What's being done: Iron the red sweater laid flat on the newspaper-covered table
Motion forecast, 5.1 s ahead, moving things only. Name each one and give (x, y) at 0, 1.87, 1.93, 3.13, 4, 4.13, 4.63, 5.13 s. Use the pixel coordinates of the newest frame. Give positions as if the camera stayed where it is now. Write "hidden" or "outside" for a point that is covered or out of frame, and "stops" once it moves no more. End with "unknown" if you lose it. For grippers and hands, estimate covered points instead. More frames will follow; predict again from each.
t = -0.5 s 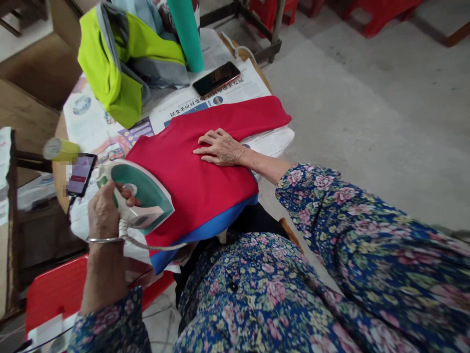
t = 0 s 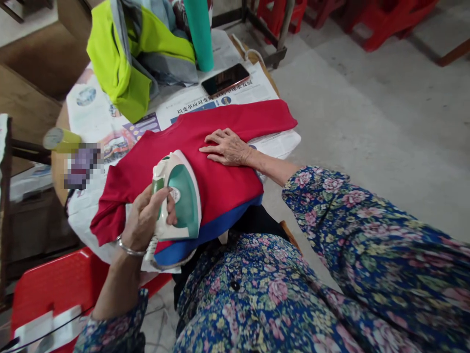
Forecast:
white and teal clothes iron: hidden (162, 202) (166, 201) (172, 203) (168, 193) (168, 192) (174, 156) (172, 148)

